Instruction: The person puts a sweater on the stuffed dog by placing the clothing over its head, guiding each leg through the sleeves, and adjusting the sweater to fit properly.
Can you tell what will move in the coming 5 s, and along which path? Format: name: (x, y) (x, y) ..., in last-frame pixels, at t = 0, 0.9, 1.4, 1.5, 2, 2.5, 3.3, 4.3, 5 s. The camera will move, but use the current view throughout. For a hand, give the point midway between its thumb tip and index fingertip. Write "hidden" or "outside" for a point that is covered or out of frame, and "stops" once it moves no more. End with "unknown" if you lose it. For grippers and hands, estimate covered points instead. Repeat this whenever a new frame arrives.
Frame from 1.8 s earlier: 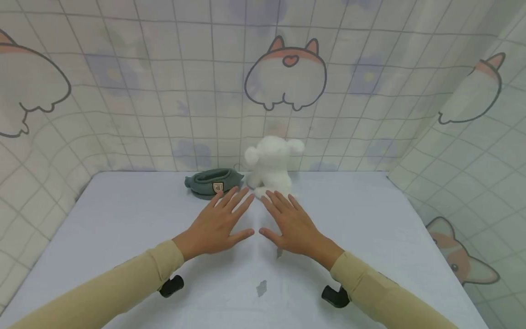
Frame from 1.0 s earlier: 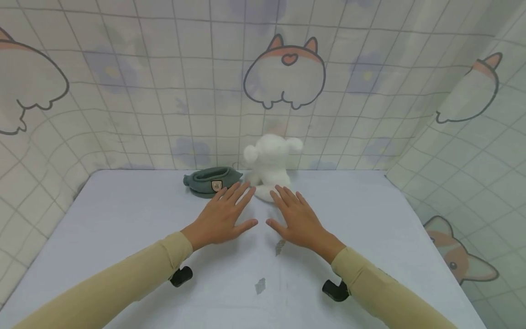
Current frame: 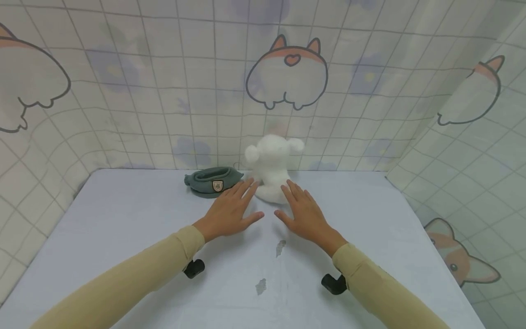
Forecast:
white stuffed dog: (273, 167) (273, 167) (273, 167) (273, 167) (273, 167) (273, 167) (273, 166) (278, 167) (284, 170)
left hand: (260, 196) (259, 186) (258, 183) (258, 183) (261, 182) (261, 180) (262, 179) (261, 172) (254, 165)
right hand: (278, 197) (282, 191) (283, 186) (283, 186) (284, 183) (282, 180) (278, 177) (285, 175) (289, 178)

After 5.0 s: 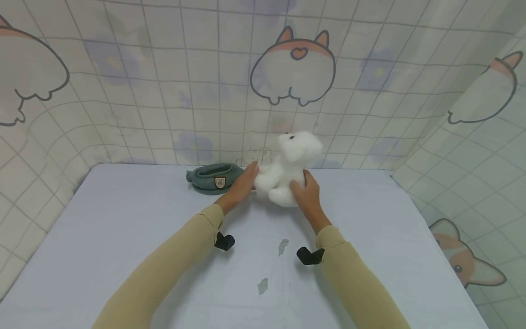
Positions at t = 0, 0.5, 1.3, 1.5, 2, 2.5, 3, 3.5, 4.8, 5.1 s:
white stuffed dog: (288, 168) (287, 169) (286, 167) (282, 164) (281, 164) (281, 165) (276, 171) stops
left hand: (257, 163) (260, 165) (263, 163) (262, 164) (264, 167) (267, 172) (267, 171) (266, 169) (262, 168) (258, 171)
right hand: (292, 176) (290, 176) (294, 173) (293, 170) (285, 169) (285, 173) (284, 180) stops

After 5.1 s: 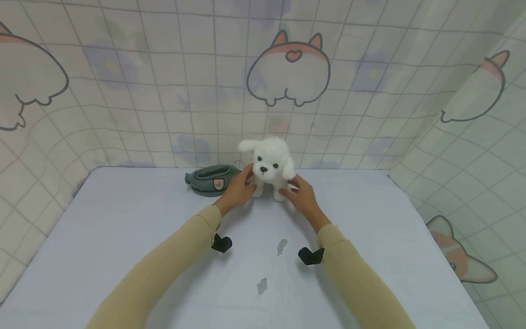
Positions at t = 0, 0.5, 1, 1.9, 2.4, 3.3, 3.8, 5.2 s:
left hand: (256, 172) (252, 179) (245, 182) (228, 180) (223, 177) (207, 173) (201, 172) (201, 176)
right hand: (281, 180) (283, 188) (272, 192) (250, 193) (244, 190) (236, 186) (234, 183) (230, 180)

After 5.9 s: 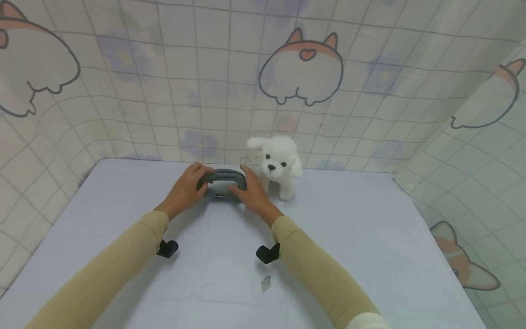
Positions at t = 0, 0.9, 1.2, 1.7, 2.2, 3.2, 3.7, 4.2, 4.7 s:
small green sweater: (223, 184) (224, 193) (227, 193) (230, 192) (235, 192) (256, 193) (266, 186) (272, 180) (274, 172)
left hand: (213, 176) (220, 182) (222, 181) (221, 176) (224, 176) (243, 180) (252, 176) (257, 170) (259, 161)
right hand: (236, 174) (234, 182) (231, 182) (236, 188) (243, 192) (268, 191) (280, 187) (287, 181) (288, 165)

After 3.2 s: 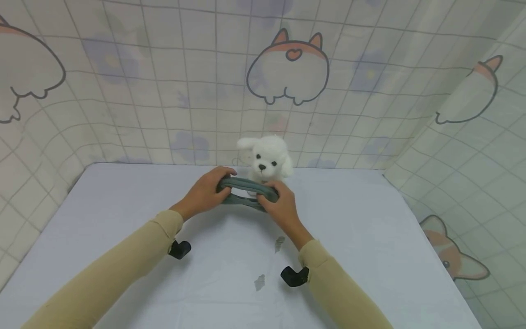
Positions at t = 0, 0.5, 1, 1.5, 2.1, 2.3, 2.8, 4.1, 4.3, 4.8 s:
white stuffed dog: (270, 163) (270, 163) (270, 163) (270, 163) (268, 165) (268, 166) (268, 171) stops
small green sweater: (247, 192) (256, 185) (262, 179) (265, 171) (267, 170) (268, 169) (269, 172) (266, 175) (266, 175) (265, 180)
left hand: (234, 180) (243, 176) (248, 170) (250, 161) (257, 151) (258, 153) (259, 158) (258, 161) stops
right hand: (260, 190) (271, 185) (278, 180) (278, 163) (279, 159) (280, 158) (283, 160) (279, 162) stops

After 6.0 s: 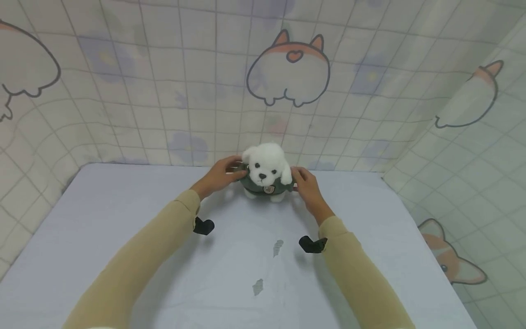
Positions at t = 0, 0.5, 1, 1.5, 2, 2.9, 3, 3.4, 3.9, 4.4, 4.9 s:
white stuffed dog: (266, 171) (266, 171) (264, 171) (264, 171) (272, 174) (287, 176) (288, 177) (286, 182) (279, 191) (275, 202) (275, 202)
small green sweater: (265, 186) (263, 186) (263, 186) (260, 184) (263, 182) (275, 179) (275, 180) (276, 182) (272, 192) (270, 201) (271, 201)
left hand: (246, 166) (242, 169) (243, 172) (244, 175) (249, 177) (260, 180) (259, 180) (258, 177) (256, 179) (257, 182) (257, 184)
right hand: (289, 168) (286, 165) (268, 153) (267, 152) (283, 158) (306, 167) (308, 168) (308, 176) (303, 192) (297, 203) (289, 175)

